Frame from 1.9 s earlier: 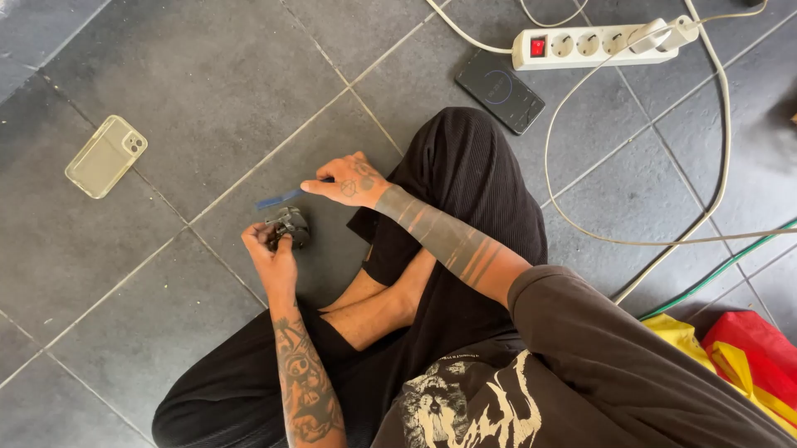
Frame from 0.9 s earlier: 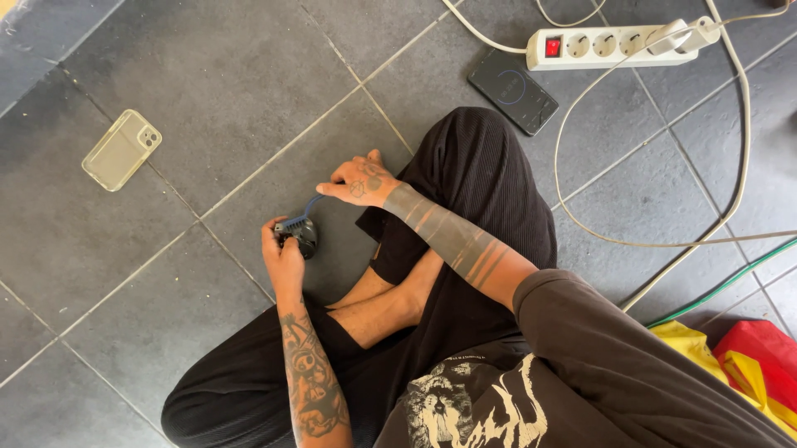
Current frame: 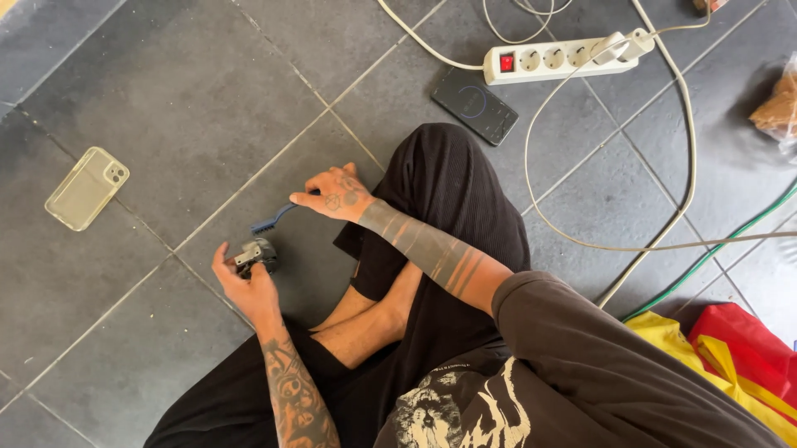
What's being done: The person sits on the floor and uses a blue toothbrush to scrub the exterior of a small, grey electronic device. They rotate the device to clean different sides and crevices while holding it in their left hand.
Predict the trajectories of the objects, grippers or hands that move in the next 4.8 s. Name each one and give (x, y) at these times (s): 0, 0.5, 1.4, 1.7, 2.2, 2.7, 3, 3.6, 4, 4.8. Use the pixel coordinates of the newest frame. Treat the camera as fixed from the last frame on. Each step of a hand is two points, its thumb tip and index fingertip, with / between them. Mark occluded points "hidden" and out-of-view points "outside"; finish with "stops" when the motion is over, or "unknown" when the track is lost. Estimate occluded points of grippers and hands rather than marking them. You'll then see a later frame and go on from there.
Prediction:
blue toothbrush: (284, 209) (286, 201) (287, 201) (287, 203) (301, 211) (291, 246) (293, 246) (290, 238) (289, 238) (290, 225)
small grey metal device: (257, 258) (236, 256) (265, 247) (280, 261) (282, 266) (289, 265) (292, 267) (288, 263) stops
left hand: (258, 270)/(224, 244) (248, 267)/(213, 249) (292, 248)/(287, 238) (251, 256)/(242, 243) (283, 278)/(264, 255) (288, 278)/(272, 260) (296, 276)/(275, 257) (294, 270)/(264, 254) stops
right hand: (291, 197)/(312, 205) (294, 189)/(315, 200) (296, 189)/(325, 197) (298, 189)/(328, 202) (297, 204)/(324, 197) (293, 231)/(314, 223) (289, 228)/(310, 218) (291, 221)/(311, 213) (294, 225)/(313, 216) (294, 213)/(315, 205)

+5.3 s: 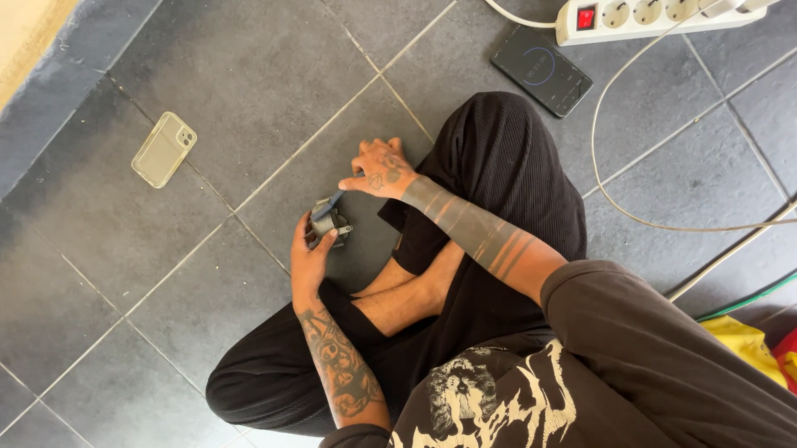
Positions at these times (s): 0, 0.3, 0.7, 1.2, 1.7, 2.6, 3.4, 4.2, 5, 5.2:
blue toothbrush: (336, 197) (338, 189) (337, 189) (338, 198) (337, 194) (341, 178) (343, 176) (340, 180) (341, 178) (345, 175)
right hand: (340, 185)/(362, 178) (341, 178)/(362, 169) (340, 179)/(363, 171) (338, 186)/(363, 178) (338, 181)/(364, 175) (345, 169)/(371, 167) (353, 166)/(372, 173) (348, 174)/(358, 174) (348, 166)/(367, 175) (355, 161)/(375, 174)

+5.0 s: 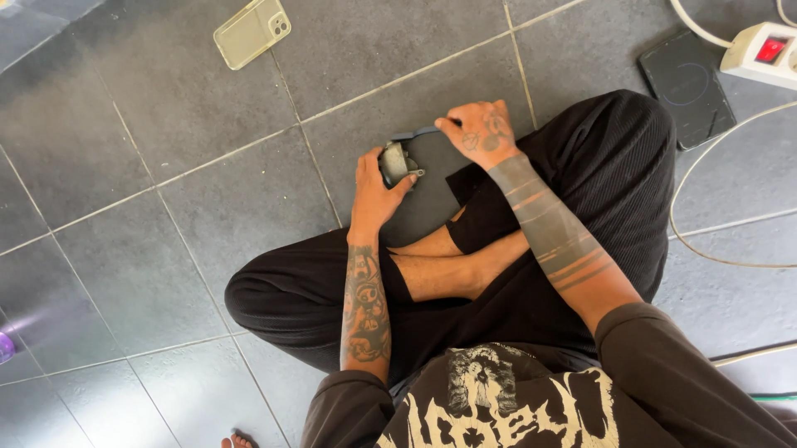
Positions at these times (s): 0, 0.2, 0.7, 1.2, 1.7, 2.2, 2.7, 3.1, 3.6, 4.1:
left hand: (415, 178)/(383, 150) (411, 179)/(390, 144) (389, 173)/(379, 138) (396, 178)/(367, 144) (397, 177)/(374, 149) (396, 178)/(373, 150) (396, 179)/(379, 147) stops

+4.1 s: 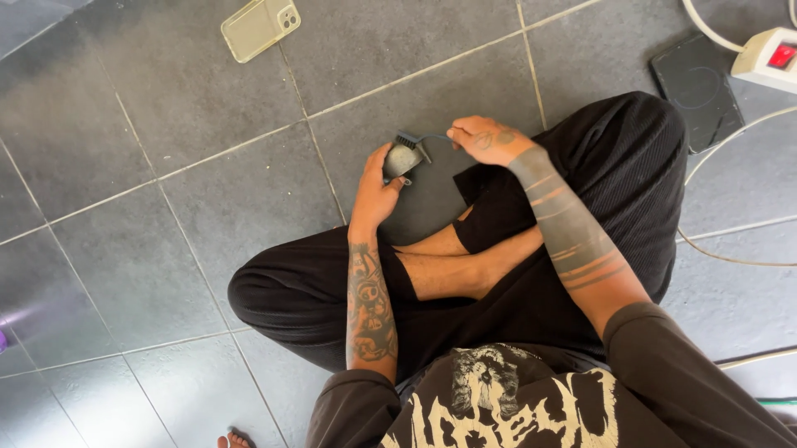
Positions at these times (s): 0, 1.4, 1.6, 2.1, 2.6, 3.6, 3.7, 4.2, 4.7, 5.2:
blue toothbrush: (433, 137) (440, 134) (445, 124) (456, 138) (423, 169) (377, 276) (416, 271) (507, 192) (431, 82) (418, 116)
left hand: (403, 178)/(390, 145) (407, 177)/(385, 148) (410, 181)/(383, 149) (406, 193)/(376, 163) (401, 195)/(371, 173) (423, 233)/(363, 228) (476, 231)/(454, 214) (515, 316)/(523, 272) (400, 200)/(351, 162) (364, 159)/(363, 133)
right hand: (449, 129)/(456, 149) (455, 131)/(462, 138) (464, 123)/(470, 130) (468, 140)/(480, 134) (443, 174)/(457, 165) (420, 291)/(414, 283) (461, 288)/(454, 282) (539, 211)/(523, 222) (449, 68)/(460, 102) (427, 105)/(449, 119)

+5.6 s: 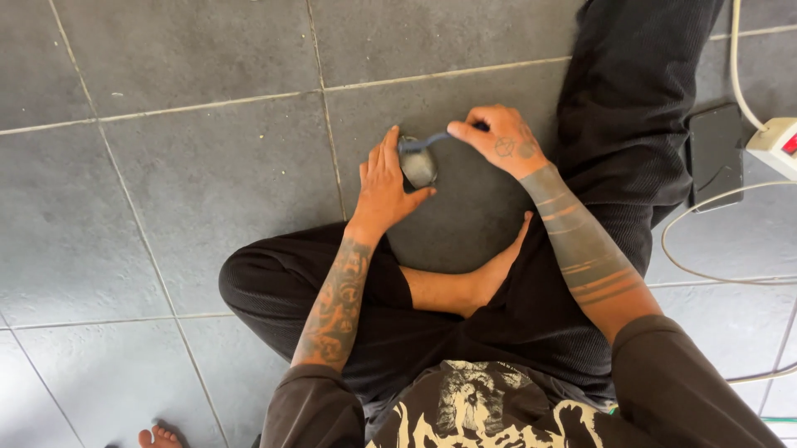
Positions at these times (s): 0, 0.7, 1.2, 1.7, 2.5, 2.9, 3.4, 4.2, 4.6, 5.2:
blue toothbrush: (438, 137) (455, 136) (458, 136) (458, 126) (459, 127) (460, 116) (472, 106) (464, 105) (463, 107) (467, 115)
small grey metal device: (417, 165) (418, 164) (416, 163) (418, 160) (416, 154) (414, 135) stops
left hand: (437, 197)/(396, 129) (431, 195)/(399, 120) (430, 196)/(399, 120) (433, 195)/(395, 117) (434, 184)/(391, 110) (411, 166)/(403, 118) (404, 161)/(406, 129) (408, 162)/(407, 130) stops
right hand: (451, 128)/(468, 135) (473, 127)/(490, 152) (473, 123)/(494, 152) (470, 119)/(487, 128) (476, 121)/(487, 136) (479, 111)/(485, 129) (489, 103)/(499, 116) (483, 104)/(490, 118) (484, 106)/(489, 123) (490, 118)/(488, 127)

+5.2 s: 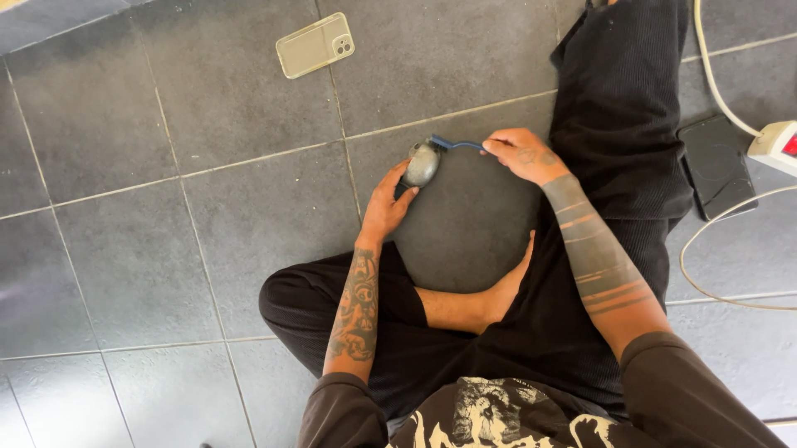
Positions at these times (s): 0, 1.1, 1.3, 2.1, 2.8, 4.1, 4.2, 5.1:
right hand: (486, 145)/(486, 153) (490, 151)/(491, 170) (485, 152)/(484, 169) (480, 161)/(481, 179) (482, 146)/(493, 170) (479, 149)/(482, 164) (481, 147)/(484, 162) (476, 146)/(481, 154)

